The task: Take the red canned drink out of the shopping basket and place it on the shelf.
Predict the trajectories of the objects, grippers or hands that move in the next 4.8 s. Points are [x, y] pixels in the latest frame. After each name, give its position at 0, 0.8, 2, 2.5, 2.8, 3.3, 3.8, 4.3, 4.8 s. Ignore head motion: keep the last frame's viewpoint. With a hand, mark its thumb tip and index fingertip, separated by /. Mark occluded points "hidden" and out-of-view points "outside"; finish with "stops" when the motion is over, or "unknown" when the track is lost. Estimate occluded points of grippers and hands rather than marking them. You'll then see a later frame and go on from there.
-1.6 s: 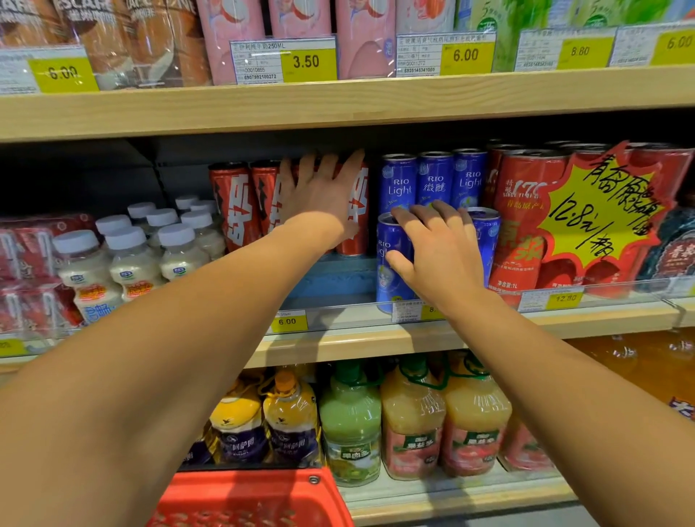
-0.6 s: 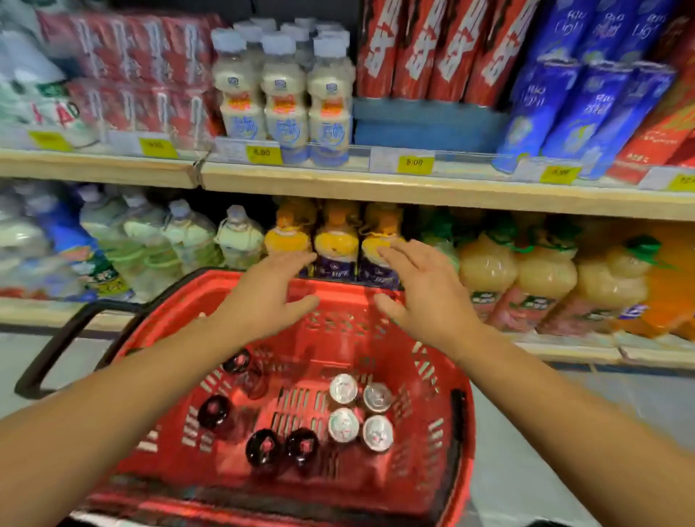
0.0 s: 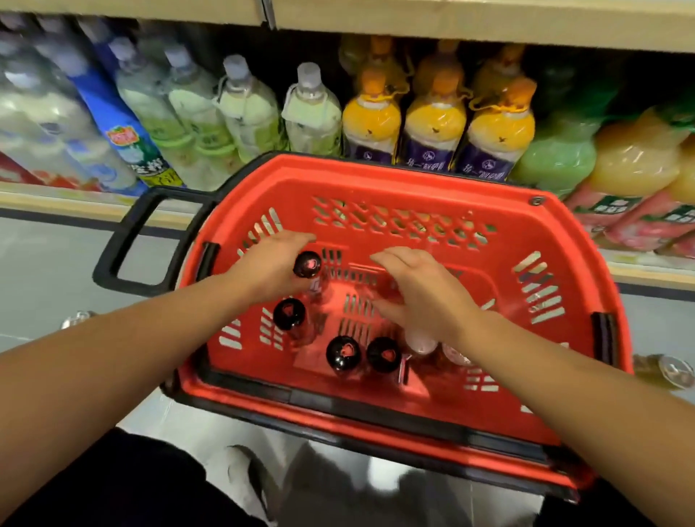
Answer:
tall red can with black lid: [313, 276] [322, 275] [322, 282] [324, 281] [330, 265] [368, 180] [442, 35] outside outside
tall red can with black lid: [383, 354] [383, 354] [385, 345] [382, 334] [407, 277] [511, 154] outside outside outside
left hand: [311, 285]/[309, 237] [323, 286]/[315, 259] [322, 253]/[330, 233] [325, 252]/[334, 231] [331, 236]/[337, 211] [369, 140]/[367, 103] outside outside outside
right hand: [374, 304]/[376, 257] [381, 301]/[385, 263] [385, 363]/[371, 321] [376, 345]/[379, 313] [400, 269]/[408, 244] [509, 113]/[525, 109] outside outside outside

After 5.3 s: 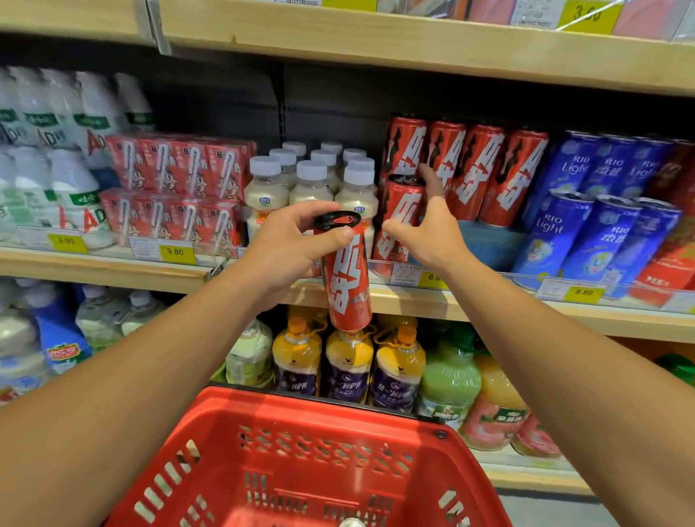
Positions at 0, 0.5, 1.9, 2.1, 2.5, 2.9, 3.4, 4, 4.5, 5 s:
tall red can with black lid: [345, 272] [342, 271] [440, 219] [431, 226] [426, 228] [423, 226] [424, 225] [433, 226] stops
tall red can with black lid: [397, 221] [396, 226] [397, 245] stops
left hand: [348, 231]/[344, 205] [344, 229]/[339, 203] [496, 194]/[476, 157] [482, 201]/[457, 175] [468, 213]/[441, 175] [464, 217]/[438, 187] [463, 216]/[440, 179] [404, 336]/[390, 296] [261, 523]/[260, 469] outside/[231, 494]
right hand: [387, 222]/[420, 167] [386, 224]/[421, 171] [476, 278]/[505, 211] [474, 279]/[502, 214] [450, 306]/[472, 250] [451, 305]/[471, 249] [450, 305]/[468, 251] [423, 365]/[433, 327] outside/[299, 511] outside

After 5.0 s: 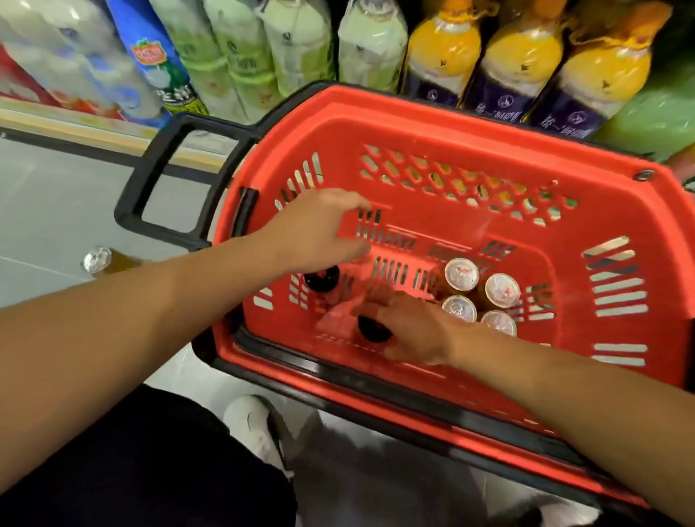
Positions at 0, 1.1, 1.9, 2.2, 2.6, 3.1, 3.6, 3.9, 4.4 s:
tall red can with black lid: [374, 326] [421, 264] [479, 230] [514, 214] [583, 182] outside hidden hidden outside
tall red can with black lid: [327, 283] [336, 281] [407, 215] [447, 182] [471, 165] outside outside outside outside
left hand: [366, 248]/[364, 207] [338, 294]/[343, 256] [416, 228]/[420, 173] [455, 143]/[454, 87] [490, 65]/[490, 48] outside unknown
right hand: [383, 347]/[354, 304] [420, 267]/[422, 228] [473, 237]/[478, 188] [497, 219]/[514, 166] [593, 153]/[614, 102] outside unknown

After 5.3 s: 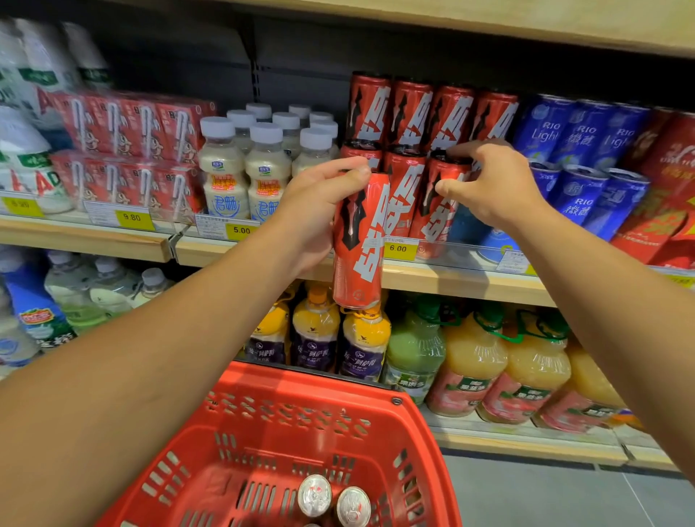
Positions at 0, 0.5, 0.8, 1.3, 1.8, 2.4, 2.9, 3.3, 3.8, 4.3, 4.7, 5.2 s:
tall red can with black lid: [439, 206] [438, 205] [437, 204] [440, 230] stops
tall red can with black lid: [361, 240] [362, 243] [359, 242] [409, 260] [479, 279] [527, 201] [497, 208] [490, 213] [478, 210] stops
left hand: [368, 173]/[373, 165] [372, 177]/[374, 167] [372, 177]/[372, 165] [433, 198]/[433, 186] [512, 234]/[509, 213] [577, 171]/[584, 114] [535, 190]/[542, 141] [535, 189]/[526, 160] [517, 206]/[505, 152] [524, 191]/[504, 155] [517, 186]/[512, 153] [508, 185]/[517, 155]
right hand: [438, 180]/[452, 143] [426, 179]/[452, 147] [434, 180]/[468, 141] [514, 298]/[541, 259] [503, 309]/[544, 251] [498, 314]/[543, 252] [490, 315]/[544, 252] [490, 315]/[543, 252] [490, 312]/[544, 251] stops

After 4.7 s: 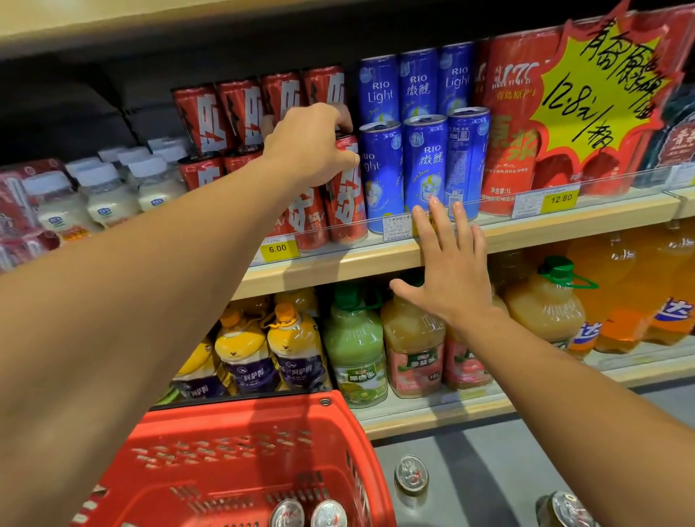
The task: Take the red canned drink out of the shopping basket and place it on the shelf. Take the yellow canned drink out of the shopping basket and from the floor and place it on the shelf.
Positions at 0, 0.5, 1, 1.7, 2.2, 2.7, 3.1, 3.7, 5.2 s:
short yellow Red Bull can: [288, 515] [288, 515] [288, 515] [288, 515] [288, 515] [288, 515] [288, 524] [271, 522] hidden
short yellow Red Bull can: [328, 515] [328, 515] [328, 515] [328, 515] [328, 515] [328, 515] [324, 521] [314, 514] hidden
left hand: [362, 154]/[351, 123] [352, 155]/[354, 124] [348, 161]/[340, 124] [262, 360]/[256, 319] outside/[216, 472] outside/[271, 504] outside/[293, 489] outside/[273, 494] unknown
right hand: [394, 283]/[421, 210] [395, 281]/[420, 210] [396, 282]/[421, 209] [327, 376]/[343, 314] [259, 518]/[271, 447] outside/[309, 498] outside/[331, 502] outside/[325, 498] unknown

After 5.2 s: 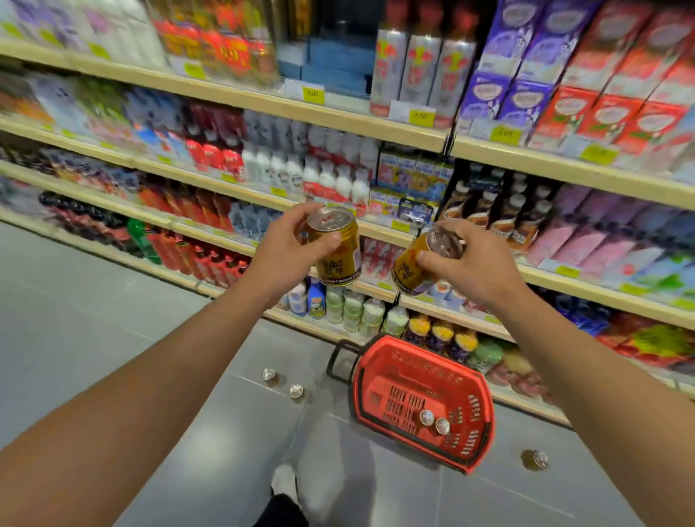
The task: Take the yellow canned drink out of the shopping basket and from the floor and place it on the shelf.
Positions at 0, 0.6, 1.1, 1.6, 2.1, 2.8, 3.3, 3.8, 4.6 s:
short yellow Red Bull can: [335, 246] [181, 115] [188, 33] [236, 19] [238, 16] [254, 16] [250, 14] [249, 10] [306, 7]
short yellow Red Bull can: [425, 261] [294, 145] [288, 45] [308, 4] [312, 3] [319, 4] [318, 2] outside outside
left hand: [337, 233]/[327, 207] [187, 97]/[179, 70] [184, 7]/outside outside [241, 5]/outside outside outside outside [311, 3]/outside
right hand: [418, 251]/[433, 222] [285, 132]/[315, 104] [284, 30]/[310, 9] [305, 4]/outside [314, 11]/outside [318, 23]/outside [315, 22]/outside [312, 21]/outside [367, 27]/outside

